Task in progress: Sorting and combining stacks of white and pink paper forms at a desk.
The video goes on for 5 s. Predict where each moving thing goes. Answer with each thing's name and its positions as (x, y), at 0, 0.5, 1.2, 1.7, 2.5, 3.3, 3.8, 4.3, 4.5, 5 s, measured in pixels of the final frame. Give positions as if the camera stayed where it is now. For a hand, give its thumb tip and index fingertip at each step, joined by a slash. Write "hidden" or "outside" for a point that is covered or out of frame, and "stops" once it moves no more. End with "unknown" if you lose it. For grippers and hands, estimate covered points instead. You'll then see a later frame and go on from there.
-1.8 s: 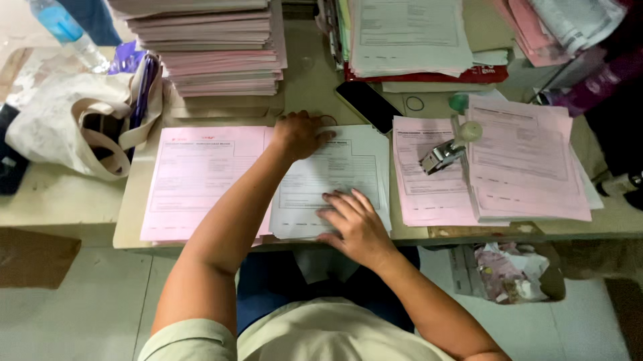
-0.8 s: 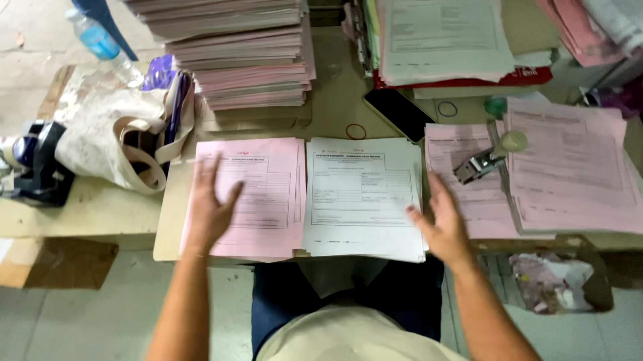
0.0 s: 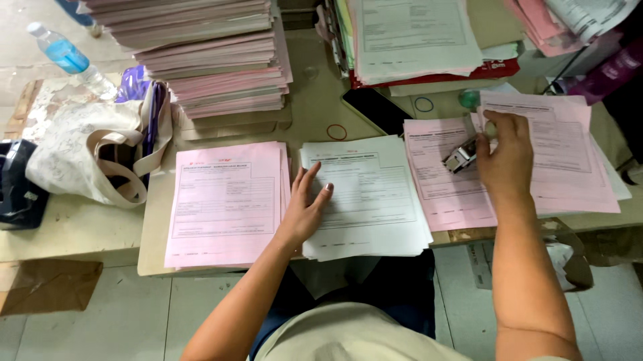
small green finger moistener pot: (469, 99) (469, 99) (447, 135) (431, 161) (449, 201) (457, 199) (452, 201) stops
bundle of collated white and pink forms: hidden hidden hidden hidden hidden hidden (367, 211) (375, 210) (341, 201) (227, 215)
left hand: (330, 186)/(319, 163) (261, 163)/(243, 136) (238, 168)/(228, 144) (237, 170)/(222, 139) (426, 214)/(443, 195) (398, 257)/(406, 205) (336, 232)/(343, 235) (359, 247)/(363, 236) (309, 217)/(353, 208) (245, 274)/(243, 264)
right hand: (485, 137)/(486, 112) (404, 167)/(404, 146) (465, 94)/(473, 95) (425, 159)/(429, 148) (441, 207)/(460, 196) (449, 204)/(454, 195) (453, 204)/(451, 197) (442, 227)/(445, 220) (390, 255)/(400, 240) (383, 255)/(383, 252)

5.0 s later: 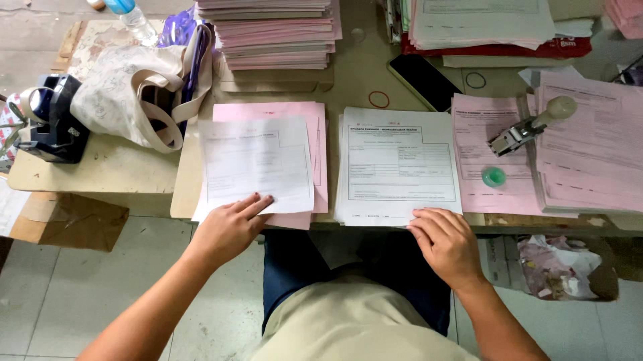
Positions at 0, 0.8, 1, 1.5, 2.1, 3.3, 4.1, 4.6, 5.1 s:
bundle of collated white and pink forms: (255, 167) (337, 172) (309, 157) (256, 168) (321, 166) (302, 159) (320, 183) (261, 164) (259, 168)
left hand: (268, 228)/(266, 218) (321, 211)/(346, 197) (290, 199)/(318, 190) (265, 207)/(267, 207) (295, 210)/(330, 182) (275, 209)/(319, 195) (323, 227)/(323, 223) (274, 218)/(274, 216) (271, 201)/(274, 196)
right hand: (409, 227)/(410, 223) (375, 221)/(381, 207) (391, 228)/(396, 207) (402, 225)/(394, 219) (382, 230)/(392, 205) (393, 231)/(397, 210) (357, 231)/(353, 223) (405, 231)/(400, 223) (384, 223)/(377, 216)

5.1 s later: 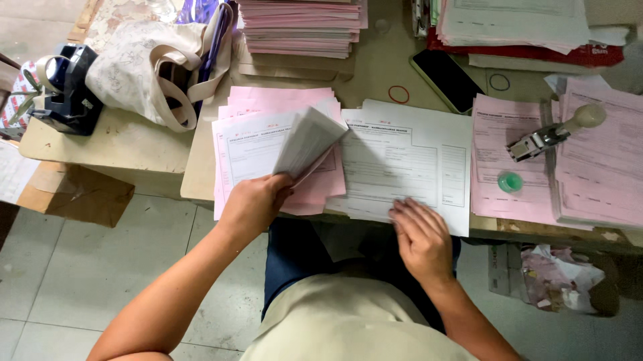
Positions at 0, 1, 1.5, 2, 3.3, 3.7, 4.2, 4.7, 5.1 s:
bundle of collated white and pink forms: (276, 155) (289, 136) (271, 156) (275, 155) (274, 164) (334, 168) (287, 136) (269, 154) (350, 174)
left hand: (286, 190)/(289, 185) (292, 178)/(327, 167) (288, 202)/(287, 203) (285, 194)/(281, 189) (285, 211)/(292, 211) (335, 227)/(340, 210) (290, 190)/(294, 190) (282, 193)/(283, 189) (352, 226)/(356, 215)
right hand: (398, 221)/(392, 213) (412, 232)/(413, 212) (423, 228)/(416, 213) (418, 222)/(415, 211) (426, 236)/(422, 228) (390, 236)/(385, 229) (409, 227)/(410, 216) (411, 222)/(411, 219) (392, 223)/(399, 209)

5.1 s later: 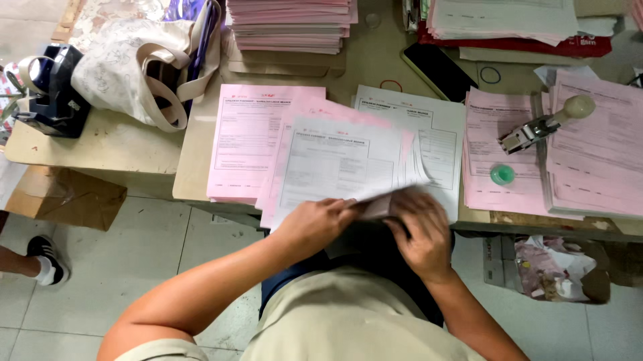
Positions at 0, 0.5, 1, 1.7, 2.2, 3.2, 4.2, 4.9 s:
bundle of collated white and pink forms: (344, 170) (265, 151) (314, 160) (265, 160) (258, 155) (301, 145) (313, 165) (275, 152)
left hand: (347, 223)/(350, 212) (273, 206)/(279, 203) (318, 213)/(317, 207) (278, 208)/(285, 207) (287, 195)/(286, 191) (300, 187)/(321, 172) (326, 216)/(327, 207) (303, 204)/(296, 194)
right hand: (386, 219)/(392, 205) (415, 219)/(413, 214) (364, 222)/(359, 215) (407, 218)/(405, 213) (407, 212)/(403, 207) (393, 219)/(403, 194) (358, 220)/(355, 217) (401, 216)/(401, 214)

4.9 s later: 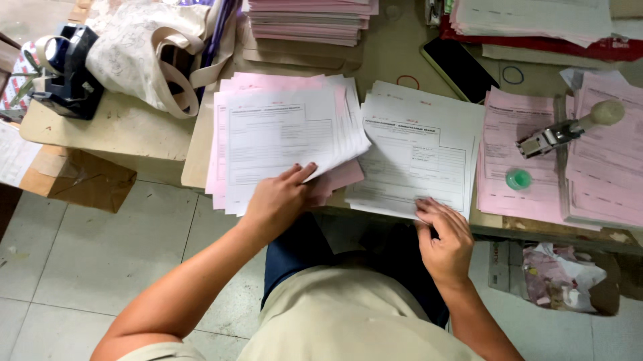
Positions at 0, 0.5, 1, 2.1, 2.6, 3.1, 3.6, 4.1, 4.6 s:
bundle of collated white and pink forms: (287, 142) (276, 146) (337, 162) (313, 142) (289, 137) (274, 138) (352, 134) (281, 147) (338, 165)
left hand: (314, 197)/(307, 186) (299, 197)/(292, 185) (349, 209)/(350, 200) (322, 193)/(325, 193) (297, 182)/(307, 187) (289, 180)/(293, 178) (318, 184)/(348, 168) (287, 188)/(289, 188) (340, 217)/(346, 204)
right hand: (413, 215)/(414, 213) (421, 213)/(416, 207) (368, 213)/(372, 205) (376, 222)/(372, 218) (400, 228)/(406, 216) (405, 219)/(401, 217) (402, 225)/(415, 202) (417, 217)/(414, 213) (378, 219)/(388, 204)

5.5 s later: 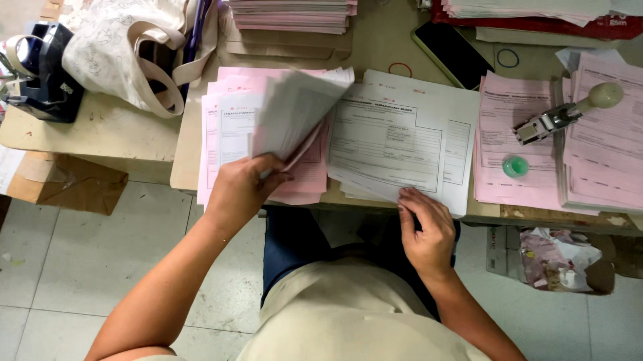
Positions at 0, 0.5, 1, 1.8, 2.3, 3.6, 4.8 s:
bundle of collated white and pink forms: (269, 132) (275, 119) (323, 130) (323, 150) (281, 122) (268, 144) (313, 136)
left hand: (285, 180)/(282, 171) (283, 168)/(292, 157) (312, 180)/(335, 171) (332, 211)/(329, 202) (293, 177)/(294, 178) (277, 197)/(287, 195) (323, 193)/(326, 192)
right hand: (401, 202)/(399, 202) (396, 215)/(394, 212) (404, 215)/(416, 189) (372, 214)/(368, 208) (420, 216)/(422, 203) (417, 214)/(413, 206) (375, 216)/(370, 211)

